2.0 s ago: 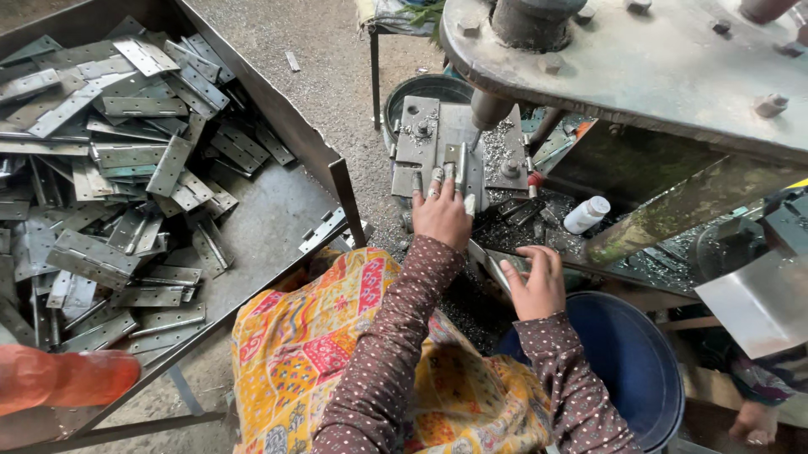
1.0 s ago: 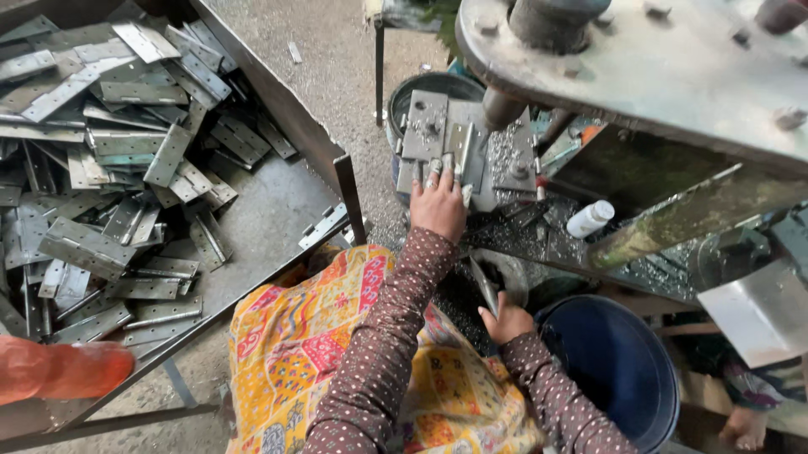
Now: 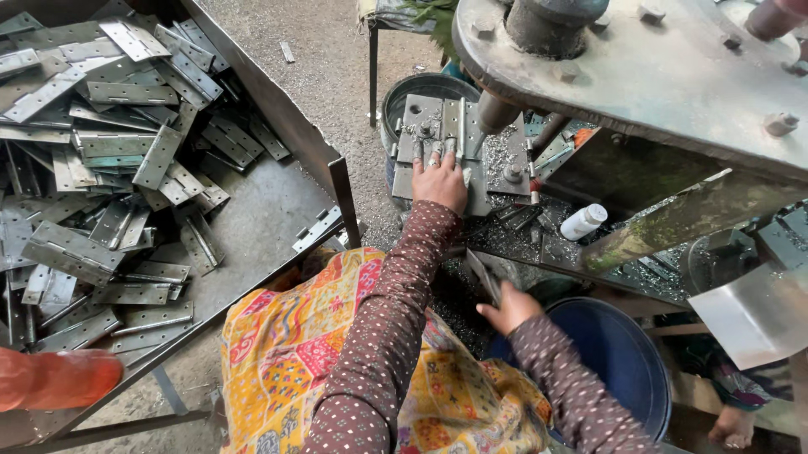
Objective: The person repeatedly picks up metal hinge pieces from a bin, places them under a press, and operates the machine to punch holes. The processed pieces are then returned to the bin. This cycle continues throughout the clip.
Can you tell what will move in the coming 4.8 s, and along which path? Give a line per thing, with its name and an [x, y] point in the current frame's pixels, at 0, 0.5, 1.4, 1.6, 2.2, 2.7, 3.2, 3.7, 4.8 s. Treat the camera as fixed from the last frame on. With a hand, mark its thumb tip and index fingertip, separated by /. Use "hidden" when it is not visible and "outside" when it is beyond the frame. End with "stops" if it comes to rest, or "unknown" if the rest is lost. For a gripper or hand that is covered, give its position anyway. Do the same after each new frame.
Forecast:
steel hinge: [202, 243] [202, 243] [264, 222] [319, 204] [461, 189] [462, 175] [460, 160] [463, 160] [466, 133]
metal press lever handle: [485, 277] [503, 277] [493, 276] [489, 278] [486, 276] [483, 289] [485, 284] [481, 291] [487, 281]
left hand: [456, 175]/[455, 172] [403, 202]/[397, 181] [245, 231]/[233, 235] [309, 217]/[297, 208] [458, 221]/[451, 203] [453, 207]/[447, 193] [453, 194]/[449, 185] [455, 199]/[451, 189] [459, 173]/[457, 168]
right hand: [480, 309]/[505, 296] [502, 286]/[520, 276] [494, 289]/[509, 274] [488, 295]/[503, 277] [484, 298]/[501, 277] [479, 317]/[500, 298] [481, 313]/[502, 306] [477, 312]/[496, 298] [482, 313]/[507, 299]

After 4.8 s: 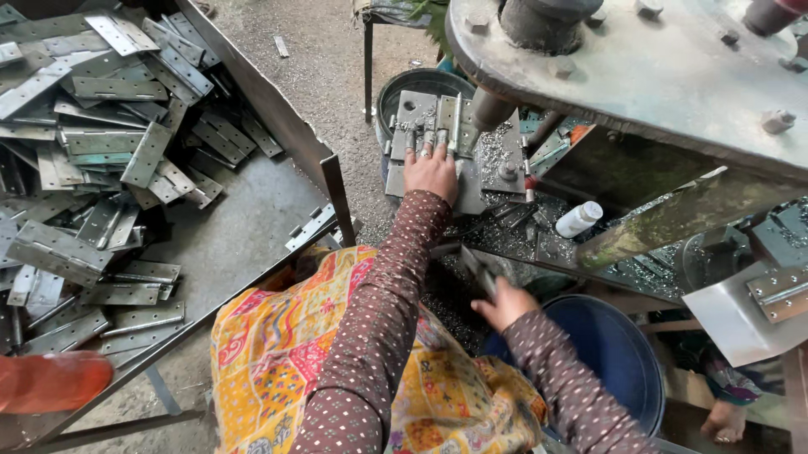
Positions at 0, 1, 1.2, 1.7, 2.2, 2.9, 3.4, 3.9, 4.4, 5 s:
steel hinge: [456, 126] [466, 204] [437, 169] [456, 181] [452, 168] [453, 174] [455, 151] [457, 141] [459, 118] [462, 117]
metal press lever handle: [480, 274] [499, 285] [499, 285] [499, 285] [474, 283] [480, 274] [477, 281] [474, 285] [478, 282] [505, 263]
left hand: [450, 166]/[448, 161] [474, 213]/[462, 205] [472, 184]/[464, 182] [462, 215]/[447, 200] [445, 210]/[439, 192] [446, 213]/[442, 206] [446, 198]/[444, 189] [454, 187]/[451, 180] [453, 165]/[450, 160] [224, 237]/[222, 226]
right hand: [476, 305]/[500, 291] [533, 260]/[549, 251] [533, 261]/[548, 252] [528, 259]/[539, 252] [470, 314]/[490, 297] [478, 301]/[500, 287] [472, 309]/[491, 297] [469, 311]/[490, 294] [472, 305]/[495, 289] [503, 283]/[531, 269]

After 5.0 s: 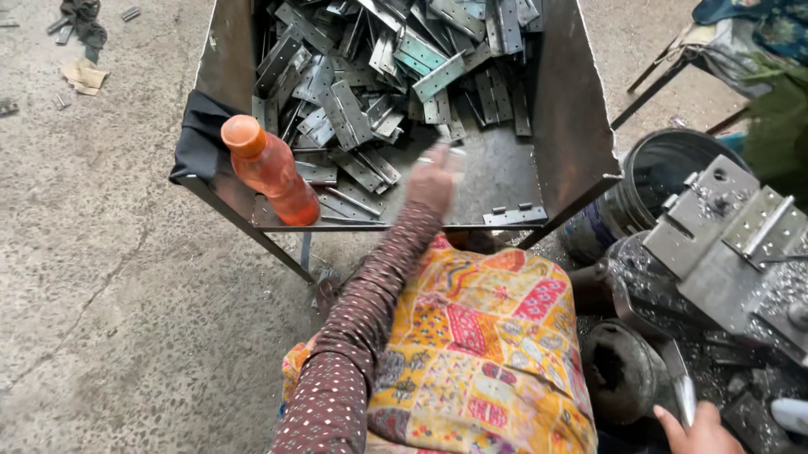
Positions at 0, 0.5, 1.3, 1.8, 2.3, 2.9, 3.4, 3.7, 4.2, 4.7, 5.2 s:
steel hinge: [385, 116] [378, 116] [755, 301] [748, 285] [739, 263] [754, 252] [753, 253] [759, 254] [774, 235] [754, 301] [767, 304]
metal press lever handle: [682, 391] [680, 398] [663, 387] [626, 387] [652, 374] [656, 375] [655, 373] [620, 381] [622, 386] [695, 401] [694, 421]
left hand: [450, 176]/[456, 167] [384, 129]/[383, 123] [706, 338]/[726, 314] [687, 304]/[686, 293] [690, 283]/[683, 276] [699, 281]/[693, 272] [706, 279]/[706, 266] [707, 279]/[707, 268] [714, 262]/[711, 255] [681, 327]/[694, 308] [752, 323]/[763, 312]
right hand: [651, 402]/[696, 416] [648, 410]/[687, 414] [635, 410]/[671, 417] [604, 402]/[634, 407] [626, 394]/[660, 404] [622, 395]/[661, 407] [626, 392]/[667, 395] [599, 401]/[630, 404] [598, 400]/[633, 403] [718, 397]/[743, 402] [753, 428]/[779, 436]

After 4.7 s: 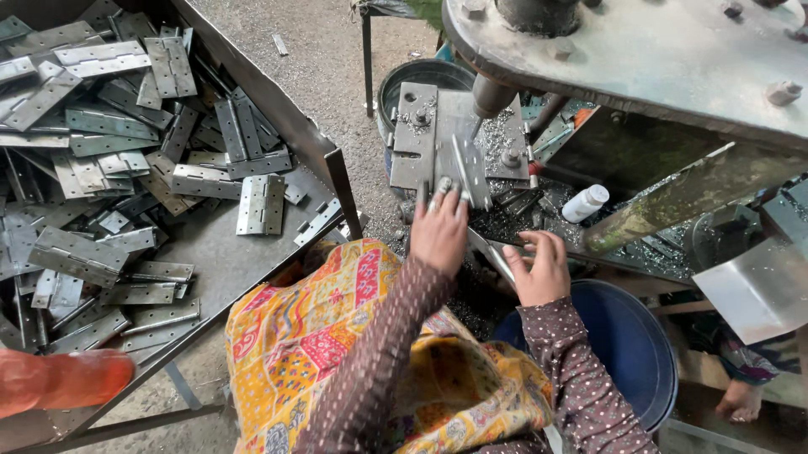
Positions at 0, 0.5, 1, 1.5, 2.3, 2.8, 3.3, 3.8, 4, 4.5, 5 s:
steel hinge: [468, 172] [464, 172] [459, 180] [463, 167] [458, 152] [459, 151] [457, 141] [464, 153] [462, 150] [460, 129] [460, 122]
metal press lever handle: [499, 261] [507, 275] [507, 275] [482, 280] [485, 262] [486, 262] [486, 259] [483, 279] [486, 268] [482, 272] [484, 283]
left hand: [459, 218]/[458, 198] [481, 185]/[481, 173] [471, 207]/[449, 179] [459, 190]/[452, 172] [457, 183]/[451, 177] [457, 185]/[452, 182] [459, 179]/[452, 174] [456, 182]/[451, 176] [457, 188]/[453, 179] [457, 181]/[454, 172] [458, 168]/[455, 163]
right hand: [508, 246]/[526, 236] [538, 249]/[554, 241] [531, 249]/[542, 244] [478, 300]/[498, 281] [487, 288]/[509, 276] [484, 289]/[507, 275] [481, 291]/[500, 284] [483, 303]/[502, 288] [484, 295]/[507, 281] [476, 301]/[497, 289] [482, 307]/[501, 294]

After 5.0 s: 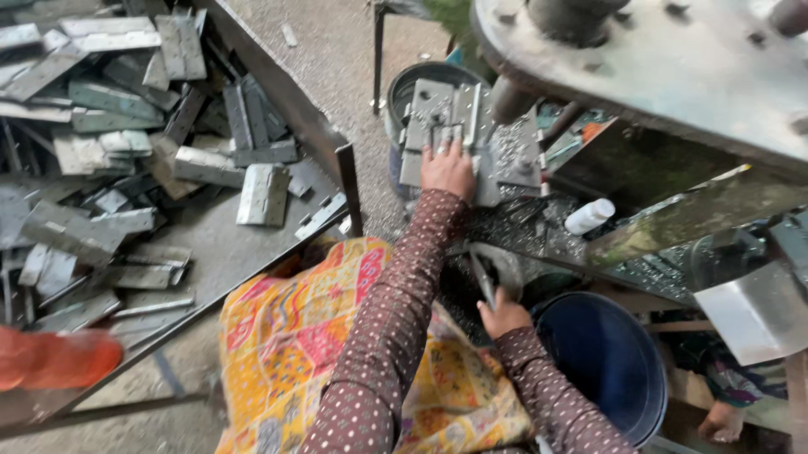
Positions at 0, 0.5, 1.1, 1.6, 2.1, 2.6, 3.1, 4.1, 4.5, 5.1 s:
steel hinge: [263, 195] [253, 185] [269, 182] [387, 200] [483, 186] [481, 154] [474, 141] [476, 132] [474, 114] [491, 212]
metal press lever handle: [484, 279] [505, 269] [511, 266] [494, 260] [492, 262] [487, 269] [491, 254] [489, 267] [483, 279] [523, 282]
left hand: [466, 162]/[464, 156] [292, 197]/[262, 184] [283, 197]/[279, 199] [354, 210]/[344, 193] [497, 220]/[470, 191] [477, 189]/[467, 169] [465, 178]/[461, 172] [469, 172]/[467, 163] [463, 155]/[462, 153] [480, 227]/[482, 212]
right hand: [481, 303]/[500, 291] [497, 286]/[519, 272] [501, 283]/[520, 271] [488, 287]/[514, 269] [483, 290]/[511, 268] [483, 296]/[502, 280] [485, 288]/[509, 272] [485, 298]/[509, 283] [475, 304]/[499, 289] [557, 250]/[558, 250]

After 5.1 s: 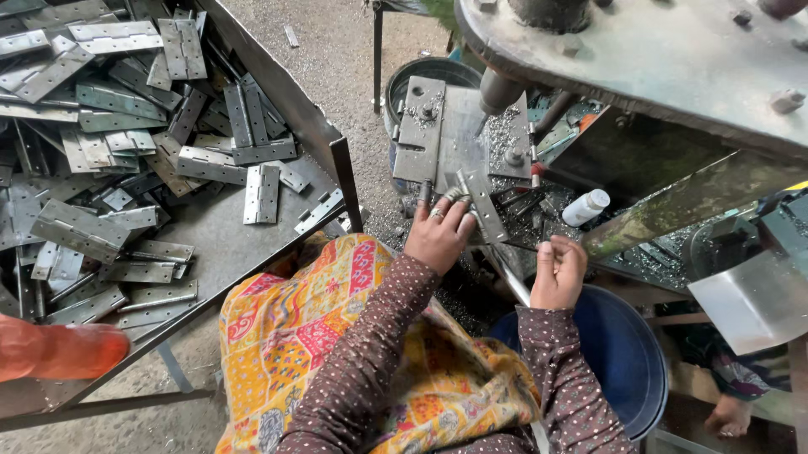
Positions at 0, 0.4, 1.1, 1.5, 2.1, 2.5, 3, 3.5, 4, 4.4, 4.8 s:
steel hinge: [477, 206] [432, 159] [465, 154] [464, 152] [460, 140] [463, 141] [465, 117] [468, 111] stops
steel hinge: [261, 194] [261, 194] [261, 194] [261, 194] [261, 194] [261, 194] [261, 194] [261, 194] [247, 198] [269, 197] [263, 222]
metal press lever handle: [511, 277] [511, 277] [481, 270] [488, 252] [488, 254] [481, 271] [479, 266] [485, 276] [491, 260] stops
left hand: [468, 221]/[469, 206] [457, 178]/[459, 158] [455, 188]/[452, 175] [454, 183]/[450, 171] [452, 175]/[449, 167] [455, 181]/[452, 171] [460, 178]/[457, 167] [468, 166]/[466, 166] [292, 188]/[274, 162] [269, 208]/[271, 159] [261, 217]/[257, 196]
right hand: [544, 243]/[546, 243] [526, 246]/[523, 252] [472, 301]/[496, 273] [484, 281]/[511, 268] [481, 283]/[509, 267] [475, 300]/[500, 281] [471, 295]/[493, 284] [481, 300]/[502, 286] [491, 280]/[515, 270] [497, 276]/[514, 277] [491, 276]/[510, 275]

